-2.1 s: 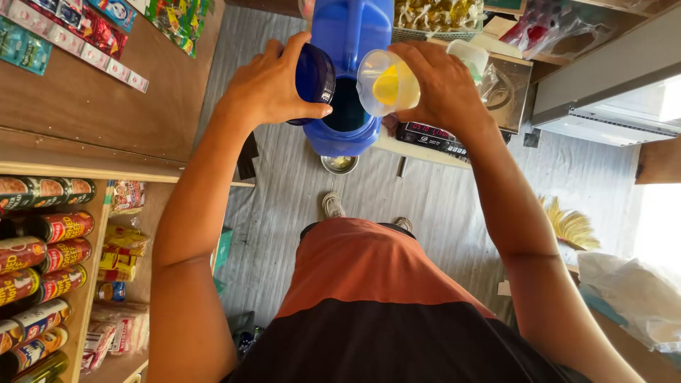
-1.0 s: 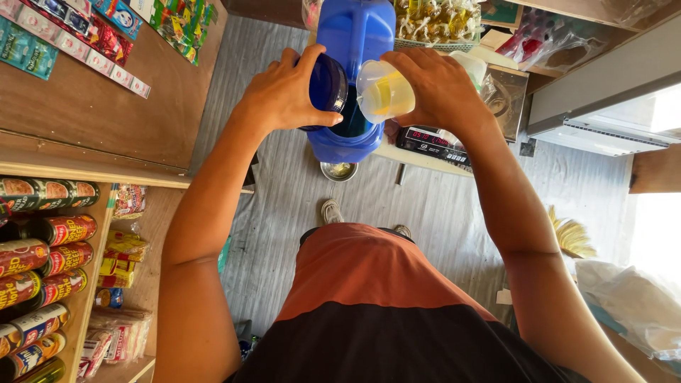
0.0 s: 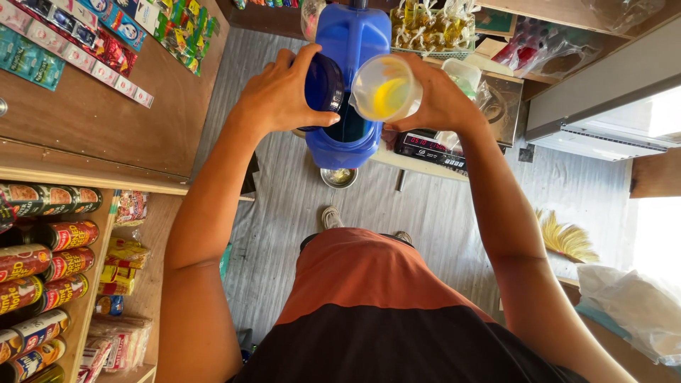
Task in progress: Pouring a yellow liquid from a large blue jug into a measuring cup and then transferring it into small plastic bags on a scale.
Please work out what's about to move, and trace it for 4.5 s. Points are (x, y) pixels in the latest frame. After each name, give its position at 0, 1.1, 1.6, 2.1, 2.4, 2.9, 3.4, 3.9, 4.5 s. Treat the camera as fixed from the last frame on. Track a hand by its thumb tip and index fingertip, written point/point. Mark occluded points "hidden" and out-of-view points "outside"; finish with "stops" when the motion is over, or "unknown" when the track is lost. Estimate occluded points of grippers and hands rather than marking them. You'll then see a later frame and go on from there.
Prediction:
dark blue jug cap: (322, 89) (318, 78) (316, 88) (322, 92) (325, 92) (327, 92) (355, 114) (361, 116) (359, 118)
translucent plastic measuring cup: (386, 89) (397, 47) (381, 93) (382, 94) (384, 95) (390, 92) (423, 88) (429, 102) (432, 104)
left hand: (331, 125)/(313, 44) (327, 113)/(311, 28) (325, 123)/(308, 46) (330, 128)/(314, 50) (331, 127)/(319, 51) (334, 129)/(323, 49) (359, 150)/(353, 75) (354, 157)/(378, 90) (361, 166)/(380, 87)
right hand: (389, 128)/(386, 59) (393, 100)/(402, 20) (397, 123)/(376, 66) (400, 124)/(378, 66) (402, 124)/(381, 64) (400, 130)/(388, 61) (408, 126)/(428, 60) (411, 137)/(436, 74) (413, 138)/(439, 78)

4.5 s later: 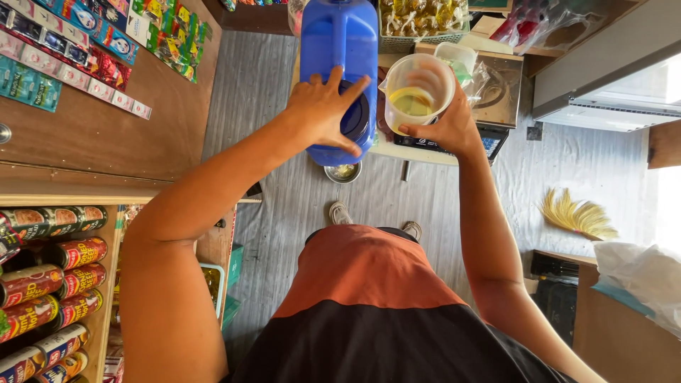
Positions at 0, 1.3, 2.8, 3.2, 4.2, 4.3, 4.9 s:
dark blue jug cap: (347, 112) (347, 115) (346, 115) (343, 115) (331, 117) stops
translucent plastic measuring cup: (418, 93) (414, 92) (416, 100) (424, 112) (539, 100) (537, 96) (527, 92)
small clear plastic bag: hidden hidden hidden hidden (453, 96) (457, 95) (479, 99)
left hand: (352, 160)/(366, 79) (350, 151)/(359, 87) (365, 149)/(353, 74) (352, 147)/(362, 80) (431, 128)/(424, 121) (433, 125)/(428, 120) (463, 104)/(459, 103)
right hand: (401, 128)/(424, 65) (397, 127)/(422, 63) (400, 133)/(427, 72) (405, 145)/(434, 89) (516, 112)/(553, 86) (515, 108)/(548, 82) (507, 117)/(562, 81)

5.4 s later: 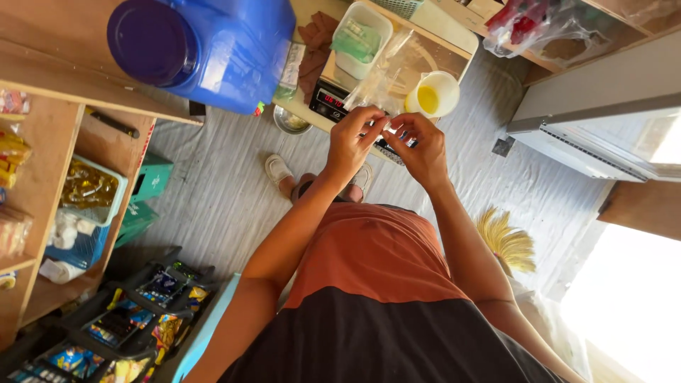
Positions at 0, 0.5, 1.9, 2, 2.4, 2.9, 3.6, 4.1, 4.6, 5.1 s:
small clear plastic bag: (384, 121) (333, 152) (239, 236) (240, 236) (242, 240) (241, 254) (238, 260) (247, 255) (232, 267) (247, 260)
left hand: (386, 123)/(381, 114) (332, 157)/(327, 148) (233, 242)/(224, 237) (233, 244)/(220, 236) (252, 248)/(237, 229) (256, 246)/(251, 235) (253, 247)/(248, 232) (258, 244)/(254, 231) (267, 268)/(244, 238) (280, 248)/(267, 234)
right hand: (386, 133)/(394, 122) (328, 172)/(334, 158) (254, 236)/(261, 232) (256, 235)/(263, 232) (258, 239)/(265, 241) (249, 272)/(241, 260) (234, 282)/(227, 269) (242, 274)/(249, 265) (233, 282)/(236, 273) (248, 283)/(239, 274)

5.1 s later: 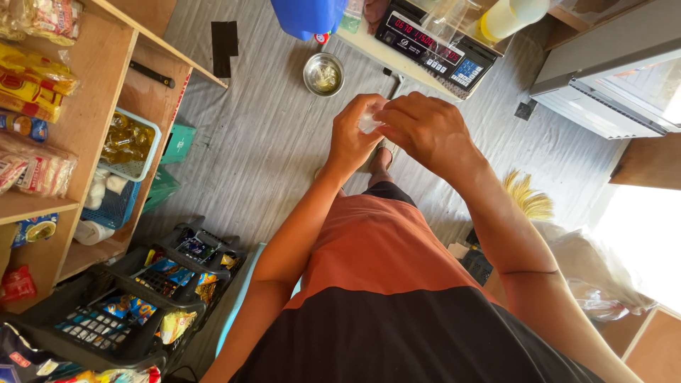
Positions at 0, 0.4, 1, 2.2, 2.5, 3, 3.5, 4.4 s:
translucent plastic measuring cup: (513, 16) (513, 16) (513, 16) outside outside outside outside outside
small clear plastic bag: (369, 121) (386, 98) (451, 24) outside outside outside stops
left hand: (390, 124)/(383, 101) (407, 98)/(399, 82) (470, 30)/(466, 11) outside outside outside outside outside
right hand: (383, 133)/(379, 116) (426, 116)/(433, 95) (505, 51)/(528, 29) (501, 9)/outside outside outside outside outside

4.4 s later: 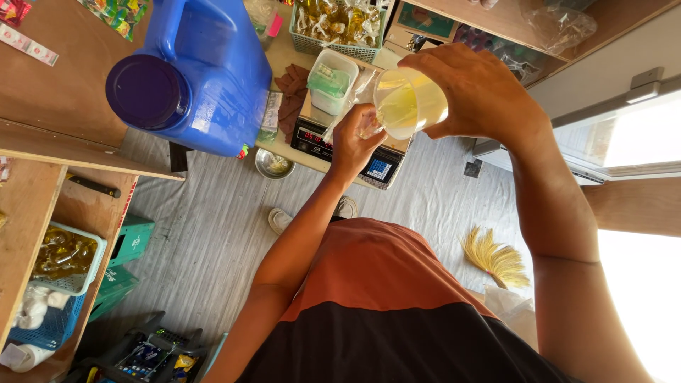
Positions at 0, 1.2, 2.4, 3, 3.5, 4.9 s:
translucent plastic measuring cup: (410, 102) (413, 98) (412, 94) (420, 76) (420, 70) (418, 66)
small clear plastic bag: (369, 127) (375, 126) (376, 125) (383, 125) (384, 123) (376, 122)
left hand: (388, 130)/(377, 111) (391, 128)/(380, 110) (393, 128)/(382, 110) (402, 127)/(392, 110) (404, 126)/(397, 105) (396, 124)/(388, 106)
right hand: (427, 126)/(406, 65) (437, 122)/(408, 57) (441, 118)/(400, 56) (445, 109)/(387, 66) (439, 103)/(381, 74) (437, 93)/(373, 76)

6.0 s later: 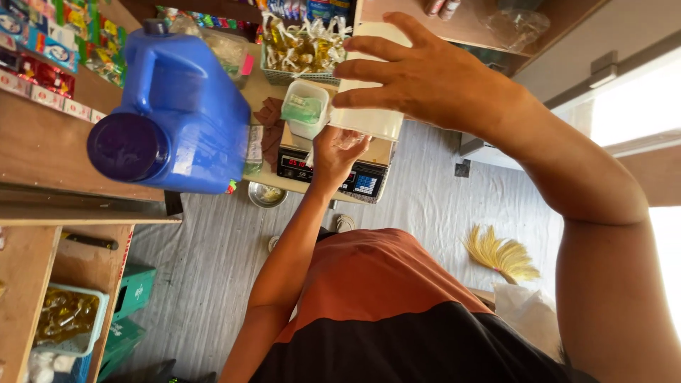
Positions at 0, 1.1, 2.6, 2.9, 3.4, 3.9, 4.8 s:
right hand: (388, 95)/(333, 98) (387, 95)/(330, 96) (388, 83)/(338, 86) (391, 83)/(339, 86) (394, 81)/(338, 84) (393, 86)/(339, 86) (388, 90)/(334, 92)

